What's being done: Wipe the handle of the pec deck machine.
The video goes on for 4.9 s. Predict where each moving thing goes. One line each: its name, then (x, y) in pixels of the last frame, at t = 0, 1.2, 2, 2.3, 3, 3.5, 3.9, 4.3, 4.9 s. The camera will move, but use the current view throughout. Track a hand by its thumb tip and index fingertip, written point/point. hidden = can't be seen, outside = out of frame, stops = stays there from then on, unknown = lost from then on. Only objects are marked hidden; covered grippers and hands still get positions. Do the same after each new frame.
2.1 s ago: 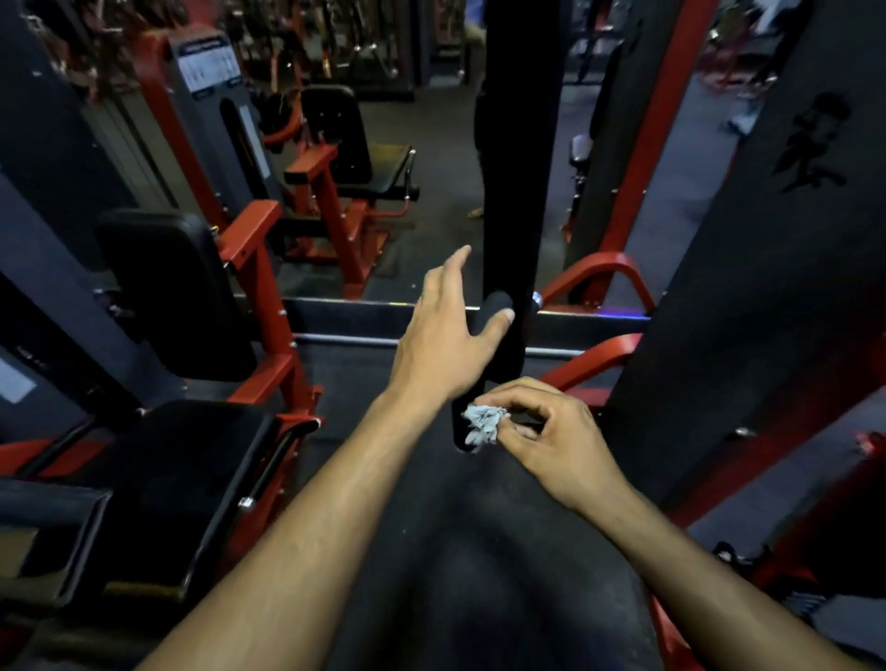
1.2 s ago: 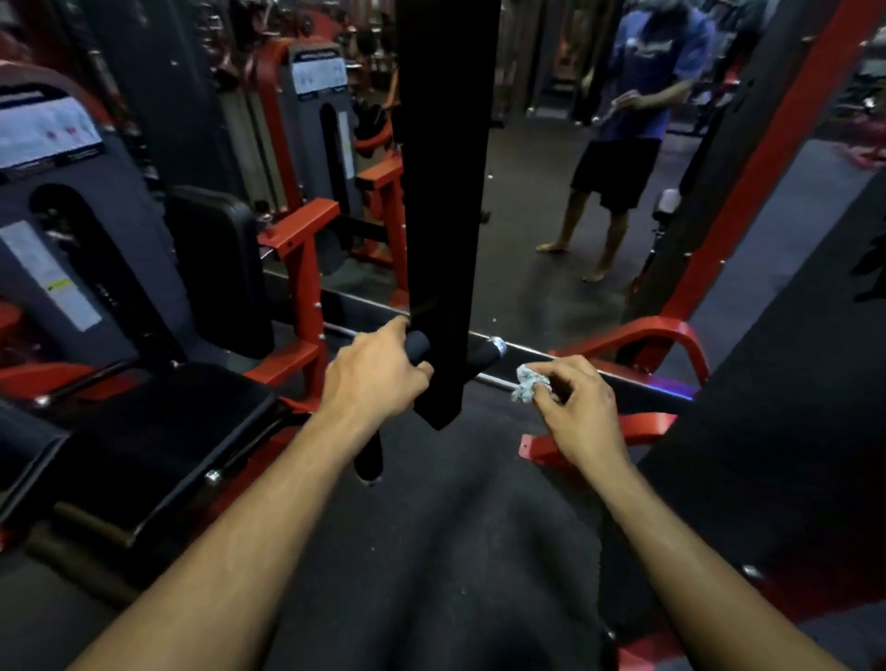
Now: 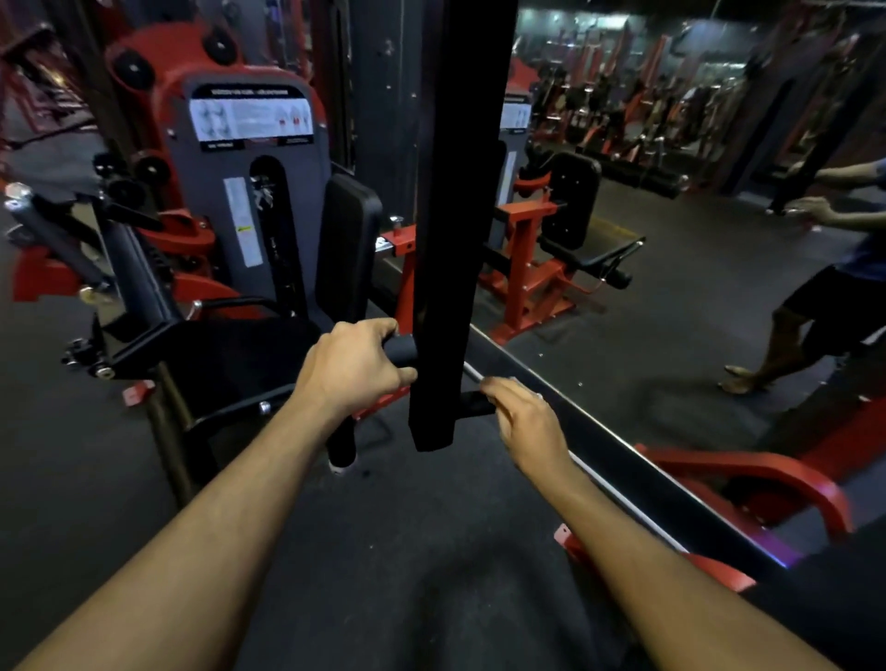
crumpled white wipe: hidden (477, 415) (522, 417) (465, 421) (460, 414) (471, 386) (490, 388) (516, 378) (459, 390)
black pec deck arm with handles: (442, 311) (446, 316) (443, 312) (442, 313) (438, 308) (437, 306) (435, 312) (436, 311) (428, 294)
left hand: (412, 368)/(389, 357) (409, 388)/(397, 364) (409, 378)/(393, 352) (403, 374)/(392, 354) (402, 373)/(391, 348) (400, 373)/(389, 353) (403, 371)/(393, 345) (404, 365)/(391, 341) (391, 354)/(385, 335)
right hand: (498, 404)/(484, 388) (489, 424)/(479, 408) (518, 421)/(514, 412) (470, 413)/(464, 421) (456, 417)/(452, 407) (471, 388)/(462, 395) (488, 378)/(481, 392) (512, 396)/(499, 380) (450, 406)/(448, 397)

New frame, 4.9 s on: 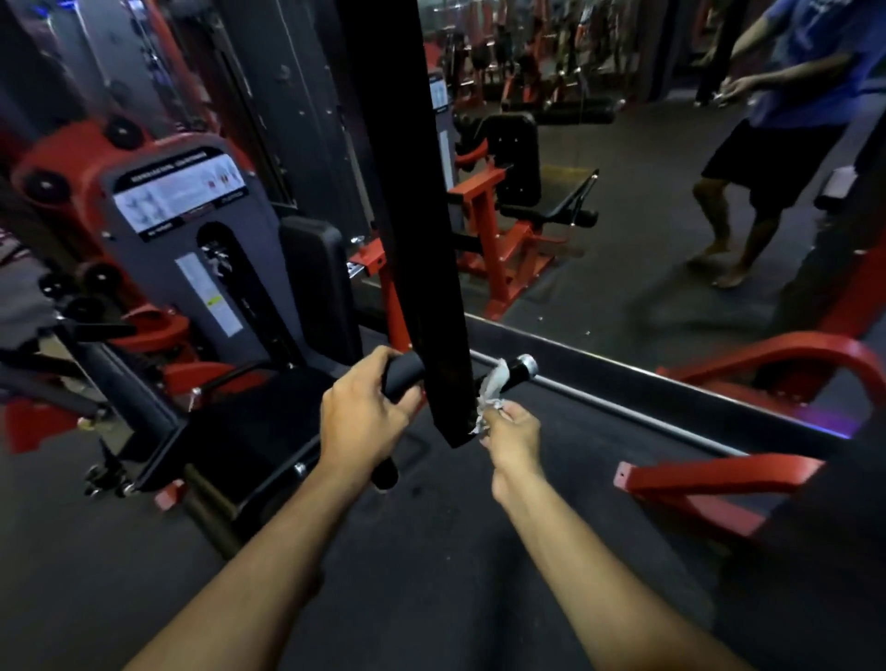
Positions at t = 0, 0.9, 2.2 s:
crumpled white wipe: (490, 393) (404, 370) (421, 371)
black pec deck arm with handles: (435, 318) (421, 309) (502, 331)
left hand: (417, 388)/(403, 371) (334, 390)/(360, 389) (457, 342)/(520, 330)
right hand: (487, 412)/(482, 404) (411, 388)/(408, 359) (412, 406)/(415, 368)

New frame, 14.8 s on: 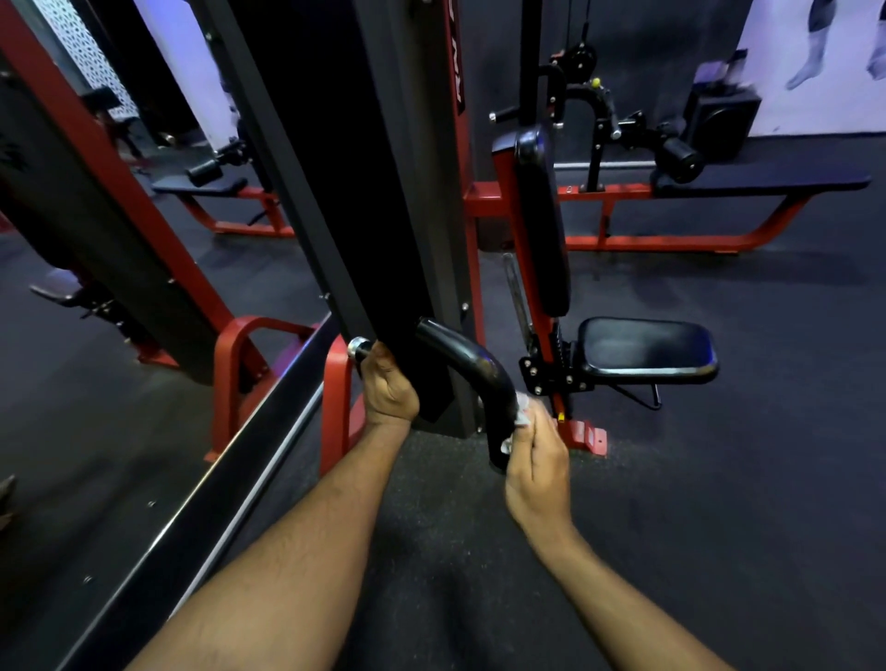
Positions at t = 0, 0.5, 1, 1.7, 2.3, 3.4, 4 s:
crumpled white wipe: hidden (503, 473) (547, 421) (775, 360) (814, 218) (709, 105) (628, 65)

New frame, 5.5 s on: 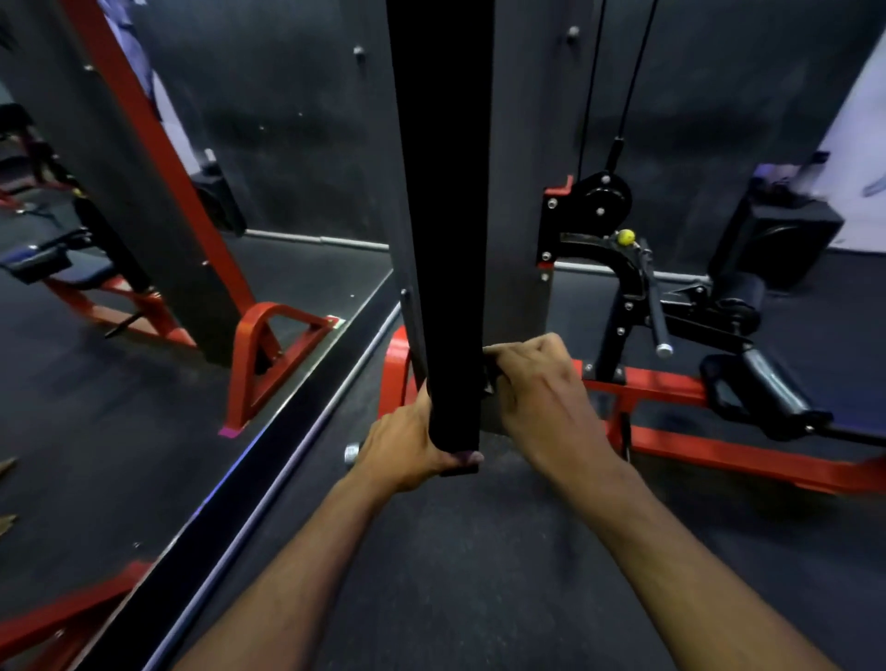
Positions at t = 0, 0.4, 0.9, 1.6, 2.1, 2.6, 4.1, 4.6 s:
crumpled white wipe: hidden (521, 381) (549, 377) (542, 373) (555, 380) (566, 409) (523, 423) (533, 450)
black pec deck arm with handles: (454, 311) (468, 330) (453, 326) (441, 321) (449, 323) (439, 318) (424, 339) (393, 372)
left hand: (481, 456)/(441, 387) (481, 475)/(443, 394) (493, 463)/(439, 402) (491, 446)/(420, 389) (481, 465)/(459, 418) (478, 443)/(451, 417) (474, 459)/(430, 414) (485, 471)/(429, 423)
right hand: (504, 374)/(483, 362) (542, 383)/(519, 364) (560, 382)/(537, 366) (567, 392)/(549, 360) (577, 403)/(565, 369) (569, 412)/(557, 385) (545, 424)/(530, 422) (540, 436)/(535, 439)

